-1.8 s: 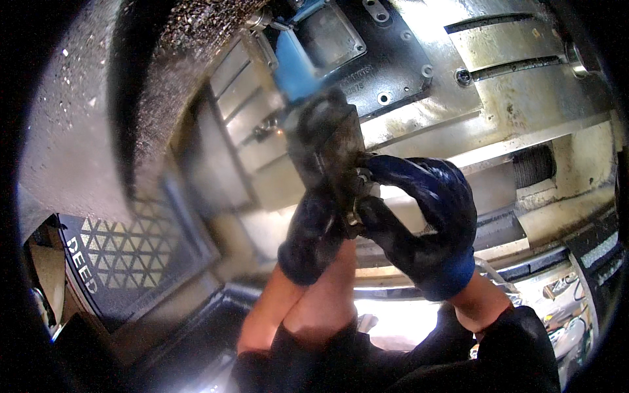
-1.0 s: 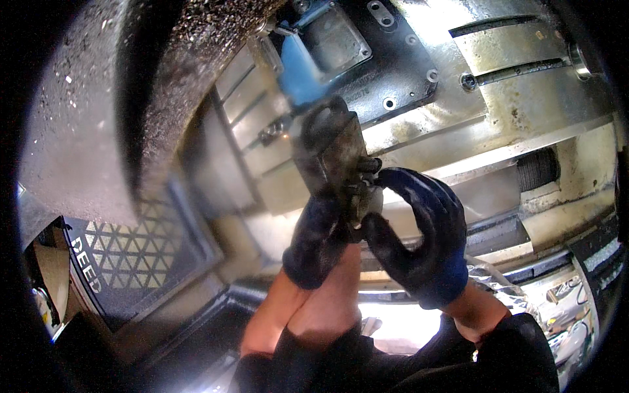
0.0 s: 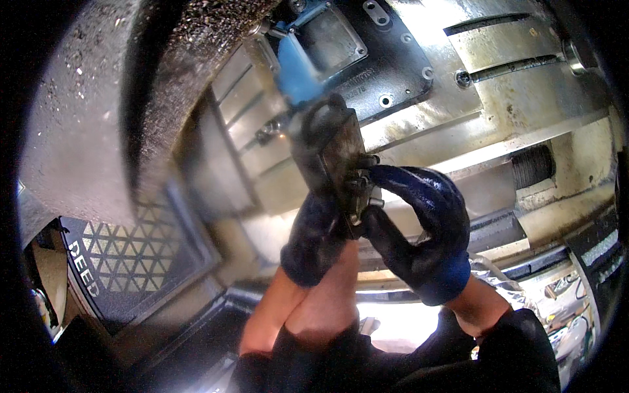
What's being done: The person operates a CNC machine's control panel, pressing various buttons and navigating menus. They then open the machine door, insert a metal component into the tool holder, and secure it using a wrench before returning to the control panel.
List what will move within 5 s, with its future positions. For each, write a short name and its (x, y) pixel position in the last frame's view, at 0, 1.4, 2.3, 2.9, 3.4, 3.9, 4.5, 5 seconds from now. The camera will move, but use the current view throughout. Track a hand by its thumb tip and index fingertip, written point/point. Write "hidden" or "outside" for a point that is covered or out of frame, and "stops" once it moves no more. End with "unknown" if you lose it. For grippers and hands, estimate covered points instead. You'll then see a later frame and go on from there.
handheld CNC jog pendant with handwheel: (334, 167) (327, 167) (366, 226) (367, 229) (376, 229) (376, 227) (372, 232) (369, 233)
left hand: (324, 186)/(349, 160) (331, 196)/(343, 165) (208, 16)/(217, 4) (203, 12)/(220, 1) (203, 13)/(220, 2) (203, 12)/(219, 6) (193, 16)/(211, 3) (188, 16)/(203, 4)
right hand: (374, 216)/(381, 174) (359, 227)/(381, 162) (372, 265)/(391, 221) (383, 261)/(392, 225) (388, 256)/(396, 220) (391, 251)/(398, 217) (387, 261)/(397, 223) (387, 262)/(397, 223)

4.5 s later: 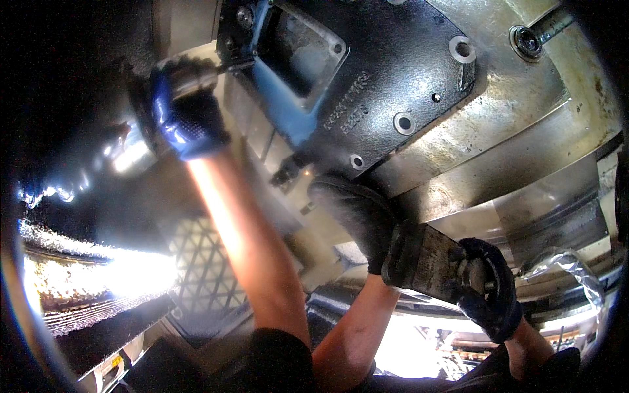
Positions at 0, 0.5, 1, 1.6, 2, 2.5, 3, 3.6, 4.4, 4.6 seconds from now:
handheld CNC jog pendant with handwheel: (435, 263) (432, 264) (428, 266) (431, 269) (429, 271) (424, 273) (435, 273) (488, 330) hidden hidden
left hand: (156, 83)/(170, 60) (152, 86)/(165, 64) (147, 89)/(162, 67) (144, 91)/(157, 71) (142, 92)/(154, 71) (128, 100)/(142, 75) (129, 86)/(143, 62) (197, 109)/(204, 90) unknown
right hand: (452, 299)/(466, 248) (452, 299)/(467, 247) (445, 303)/(463, 248) (443, 306)/(465, 248) (444, 307)/(465, 250) (438, 313)/(461, 252) (447, 324)/(474, 252) (478, 376)/(515, 312) unknown

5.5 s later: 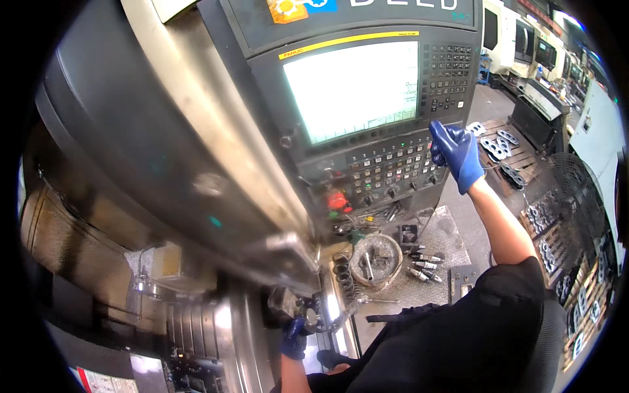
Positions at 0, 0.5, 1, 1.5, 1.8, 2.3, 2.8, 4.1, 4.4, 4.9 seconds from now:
handheld CNC jog pendant with handwheel: (295, 307) (310, 317) (335, 312) (315, 308) (314, 305) (321, 304) (323, 301) stops
left hand: (289, 319)/(295, 311) (323, 331)/(321, 311) (343, 314)/(341, 305) (324, 313)/(329, 309) (323, 313)/(326, 309) (333, 309)/(328, 305) (334, 306)/(332, 303) (339, 308)/(324, 299) (340, 305)/(329, 300) (340, 306)/(332, 302)
right hand: (432, 124)/(432, 141) (447, 151)/(447, 165) (470, 148)/(469, 163) (447, 136)/(443, 146) (449, 126)/(445, 131) (457, 112)/(453, 123) (463, 109)/(459, 121) (443, 81)/(447, 98) stops

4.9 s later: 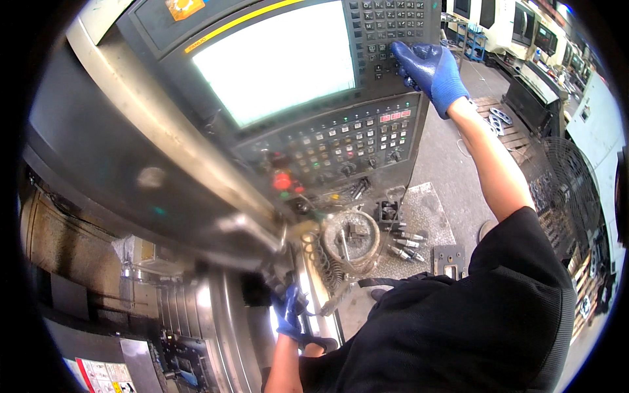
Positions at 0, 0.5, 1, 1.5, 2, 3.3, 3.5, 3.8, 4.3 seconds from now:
right hand: (395, 48)/(404, 69) (405, 58)/(415, 79) (417, 69)/(425, 90) (413, 76)/(420, 96) (408, 88)/(412, 105) (418, 25)/(420, 47) (421, 37)/(424, 59) (413, 36)/(416, 55) (426, 45)/(427, 58)

